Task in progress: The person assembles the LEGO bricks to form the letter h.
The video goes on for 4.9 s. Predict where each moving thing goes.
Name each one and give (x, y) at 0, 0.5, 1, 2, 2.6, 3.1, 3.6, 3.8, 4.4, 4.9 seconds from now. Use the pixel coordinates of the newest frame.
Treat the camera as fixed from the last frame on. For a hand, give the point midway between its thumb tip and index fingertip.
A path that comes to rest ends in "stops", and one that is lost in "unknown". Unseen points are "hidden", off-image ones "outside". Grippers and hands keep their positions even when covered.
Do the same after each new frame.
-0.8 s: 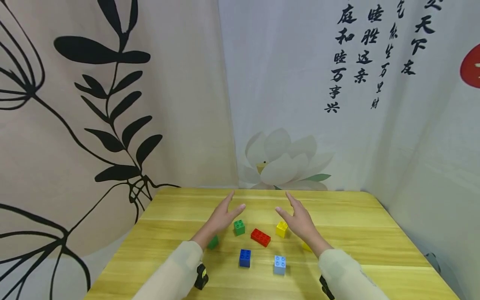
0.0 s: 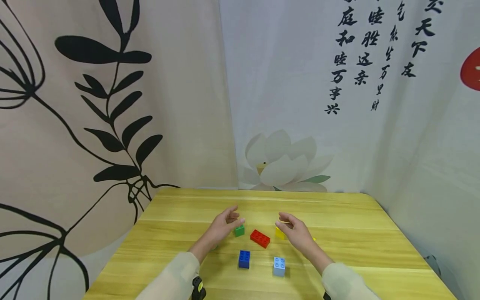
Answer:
light blue square brick: (279, 266) (279, 266) (279, 266) (279, 266) (279, 266) (280, 264) (278, 260) (276, 256) (264, 246) (255, 245)
left hand: (237, 212) (238, 226) (237, 237) (238, 249) (238, 255) stops
right hand: (272, 217) (273, 230) (275, 241) (277, 261) (276, 264) (277, 262) (276, 257) (273, 252) (260, 243) (251, 243)

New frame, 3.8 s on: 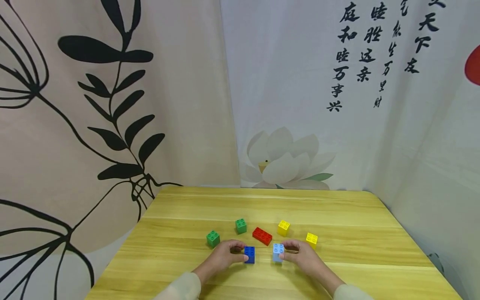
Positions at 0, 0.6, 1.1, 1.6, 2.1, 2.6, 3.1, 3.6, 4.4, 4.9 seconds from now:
light blue square brick: (278, 253) (266, 244) (256, 243) (251, 243) (249, 246) stops
right hand: (275, 250) (262, 240) (253, 240) (247, 241) (245, 244) stops

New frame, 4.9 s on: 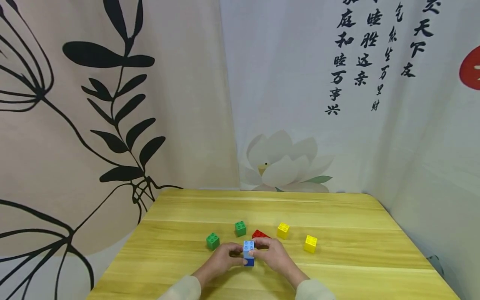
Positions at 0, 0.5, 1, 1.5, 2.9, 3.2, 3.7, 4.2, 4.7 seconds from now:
left hand: (243, 256) (244, 256) (243, 257) (240, 253) (247, 214) (259, 212) (281, 220) (282, 232) (282, 235)
right hand: (244, 248) (245, 247) (245, 248) (254, 248) (300, 236) (306, 234) (311, 236) stops

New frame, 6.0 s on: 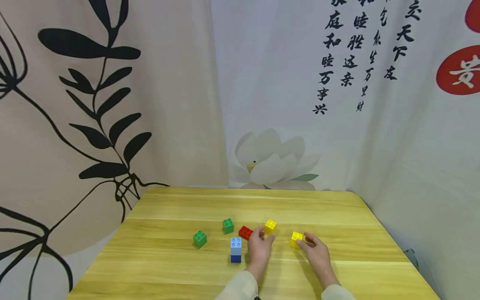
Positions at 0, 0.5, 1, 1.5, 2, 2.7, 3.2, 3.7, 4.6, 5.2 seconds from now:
yellow square brick: (270, 227) (269, 226) (270, 226) (272, 227) (274, 231) (280, 243) (281, 252) stops
yellow square brick: (296, 240) (297, 240) (297, 239) (297, 239) (298, 240) (298, 240) (297, 240) (296, 239) (290, 236) (285, 239)
left hand: (265, 230) (264, 227) (266, 225) (267, 227) (269, 232) (274, 243) (276, 250) stops
right hand: (296, 236) (295, 237) (296, 237) (295, 237) (295, 237) (296, 237) (295, 238) (293, 235) (287, 233) (282, 235)

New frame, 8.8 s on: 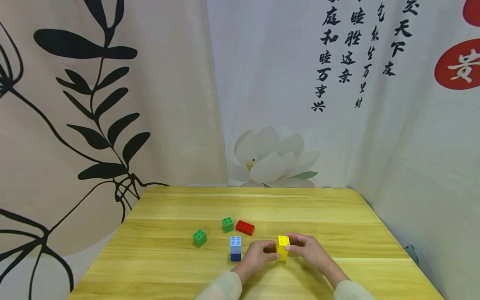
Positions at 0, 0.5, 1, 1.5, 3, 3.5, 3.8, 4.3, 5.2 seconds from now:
left hand: (276, 250) (276, 251) (276, 250) (275, 250) (274, 249) (276, 244) (275, 237) (267, 222) (234, 215)
right hand: (280, 240) (278, 241) (278, 241) (279, 241) (282, 241) (284, 236) (283, 234) (282, 229) (271, 212)

